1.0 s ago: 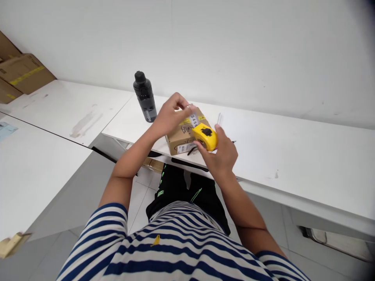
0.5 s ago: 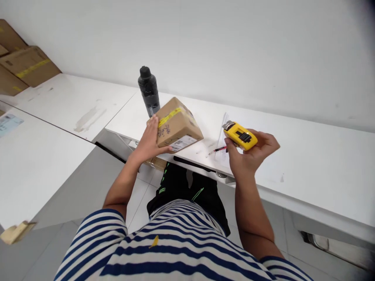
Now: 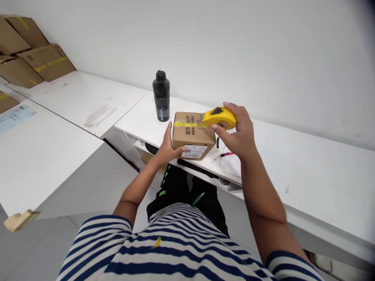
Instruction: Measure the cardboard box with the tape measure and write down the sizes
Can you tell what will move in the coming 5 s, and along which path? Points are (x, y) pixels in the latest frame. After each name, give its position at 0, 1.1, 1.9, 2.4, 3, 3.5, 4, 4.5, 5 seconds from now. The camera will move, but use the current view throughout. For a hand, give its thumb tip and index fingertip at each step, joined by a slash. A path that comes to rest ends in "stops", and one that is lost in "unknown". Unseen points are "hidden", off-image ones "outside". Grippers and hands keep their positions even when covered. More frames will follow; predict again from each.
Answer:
small cardboard box with yellow tape: (193, 136) (195, 138) (196, 140) (193, 141) (196, 142) (198, 146) (203, 140) stops
yellow tape measure: (220, 119) (189, 121) (193, 122) (187, 120) (191, 121) (200, 121) (246, 152) (240, 149) (238, 150)
left hand: (187, 148)/(173, 120) (186, 136)/(176, 120) (189, 137)/(182, 120) (190, 139)/(179, 121) (192, 140)/(182, 122) (189, 138)/(186, 125) (184, 135)/(187, 123) stops
right hand: (211, 125)/(219, 103) (187, 126)/(179, 115) (190, 127)/(184, 116) (186, 124)/(179, 108) (186, 127)/(180, 115) (197, 128)/(189, 113) (240, 161)/(246, 137) (232, 156)/(241, 136) (227, 158)/(256, 141)

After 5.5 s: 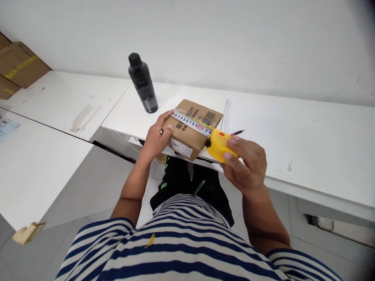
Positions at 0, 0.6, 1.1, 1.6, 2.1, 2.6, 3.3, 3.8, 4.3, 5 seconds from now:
yellow tape measure: (221, 146) (218, 150) (210, 147) stops
red and black pen: (236, 133) (236, 133) (227, 130) (256, 149) (250, 148) (251, 148) stops
right hand: (220, 155)/(220, 155) (220, 176)/(236, 167) (240, 134)/(234, 133) (240, 136)/(230, 145) (228, 140)/(232, 151) (227, 141)/(234, 152) (230, 142)/(238, 154) (232, 142)/(238, 153) (233, 140)/(240, 152) (233, 141)/(242, 153)

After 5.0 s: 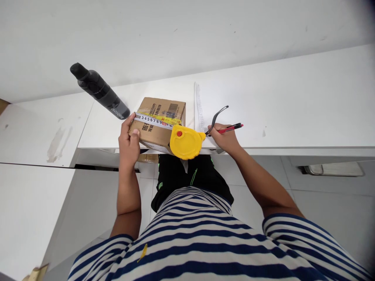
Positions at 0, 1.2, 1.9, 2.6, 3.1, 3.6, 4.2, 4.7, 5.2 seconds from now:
small cardboard box with yellow tape: (158, 123) (161, 130) (160, 130) (162, 132) (165, 129) (162, 138) (161, 140) (163, 134) (162, 130)
yellow tape measure: (186, 142) (191, 142) (190, 140) (197, 113) (184, 95) (150, 125) (148, 130) (163, 118) (196, 97)
red and black pen: (225, 130) (209, 132) stops
left hand: (137, 128)/(134, 115) (139, 133)/(136, 118) (138, 132)/(136, 117) (140, 134)/(137, 118) (123, 121)/(124, 113) (157, 144)/(137, 123) (155, 146)/(139, 135) (154, 143)/(148, 134) (151, 142)/(147, 133)
right hand: (208, 127)/(219, 136) (214, 130)/(228, 106) (189, 148)/(193, 139) (187, 126)/(198, 101) (179, 111)/(184, 81) (150, 139)/(148, 116) (149, 144)/(138, 124) (166, 131)/(156, 112) (199, 109)/(194, 91)

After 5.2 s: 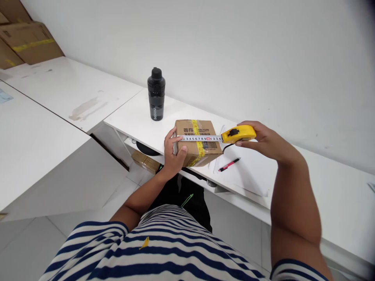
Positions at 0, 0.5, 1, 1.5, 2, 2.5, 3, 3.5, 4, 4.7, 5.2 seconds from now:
small cardboard box with yellow tape: (198, 143) (196, 142) (201, 150) (197, 140) (188, 131) (194, 139) (198, 142) (197, 139) (198, 142) (201, 142) (199, 138)
yellow tape measure: (239, 133) (236, 132) (187, 132) (242, 154) (219, 135) (197, 116) (189, 117) (214, 128) (187, 117) (199, 120) (235, 140)
left hand: (185, 147)/(182, 139) (184, 148)/(181, 139) (187, 146)/(174, 130) (189, 150)/(194, 128) (174, 121)/(170, 127) (182, 132)/(174, 130) (180, 131)/(178, 119) (180, 130)/(182, 119) (180, 131)/(176, 116) (180, 131)/(184, 122) (178, 128)/(183, 120)
right hand: (234, 144)/(234, 129) (231, 142)/(229, 126) (186, 142)/(183, 126) (232, 154)/(250, 150) (214, 135)/(220, 134) (192, 125)/(195, 107) (185, 126)/(186, 113) (207, 135)/(208, 124) (181, 125)/(182, 113) (196, 130)/(198, 118) (231, 149)/(233, 139)

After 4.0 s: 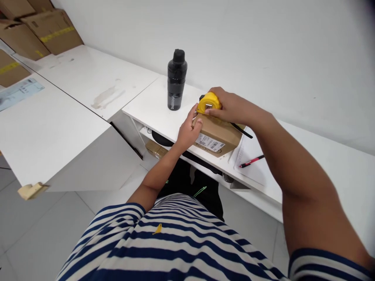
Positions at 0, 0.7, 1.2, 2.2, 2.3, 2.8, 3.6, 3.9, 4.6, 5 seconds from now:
small cardboard box with yellow tape: (217, 133) (220, 133) (218, 129) (216, 136) (216, 135) (208, 101) stops
yellow tape measure: (209, 104) (222, 108) (265, 132) (210, 102) (209, 102) (242, 162) (228, 148) (230, 141) stops
red and black pen: (252, 162) (252, 162) (252, 162) (252, 162) (252, 162) (252, 162) (246, 177) (308, 142) (277, 129) (276, 129)
white paper sheets: (257, 163) (257, 163) (257, 163) (257, 163) (257, 163) (257, 163) (257, 166) (255, 168) (250, 171) (250, 171)
left hand: (199, 119)/(197, 103) (200, 120)/(204, 110) (198, 117)/(203, 108) (199, 120)/(195, 103) (199, 121)/(189, 103) (242, 167)/(232, 142) (242, 155)/(249, 137) (248, 147)/(246, 128) (247, 141)/(244, 129) (248, 142)/(244, 129)
right hand: (202, 114)/(204, 100) (219, 120)/(222, 106) (260, 141)/(262, 131) (206, 111)/(207, 98) (206, 111)/(208, 96) (242, 177)/(243, 147) (258, 178)/(248, 173) (295, 127)/(282, 135) (264, 121)/(265, 130) (261, 123)/(261, 130)

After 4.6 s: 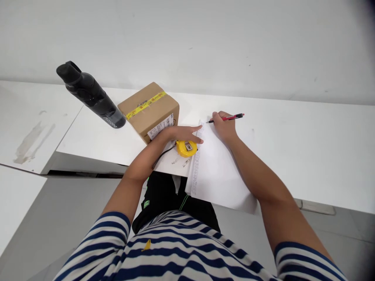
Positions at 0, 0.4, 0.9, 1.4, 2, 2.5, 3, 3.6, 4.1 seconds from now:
yellow tape measure: (187, 147) (187, 147) (187, 147) (187, 147) (187, 147) (187, 147) (187, 147) (187, 152) (183, 158)
red and black pen: (226, 119) (226, 119) (227, 119) (228, 119) (229, 120) (230, 119) (230, 118) (216, 119) (200, 142)
left hand: (203, 144)/(200, 125) (204, 144)/(200, 125) (204, 144)/(201, 125) (205, 143)/(200, 126) (204, 143)/(201, 126) (205, 144)/(202, 126) (204, 143)/(201, 126) (202, 144)/(196, 128) (168, 151)/(164, 125)
right hand: (213, 113)/(216, 122) (211, 115)/(214, 123) (212, 114)/(217, 124) (213, 114)/(216, 124) (213, 113)/(219, 123) (213, 113)/(220, 124) (215, 113)/(219, 123) (210, 114)/(212, 115) (185, 171)/(187, 142)

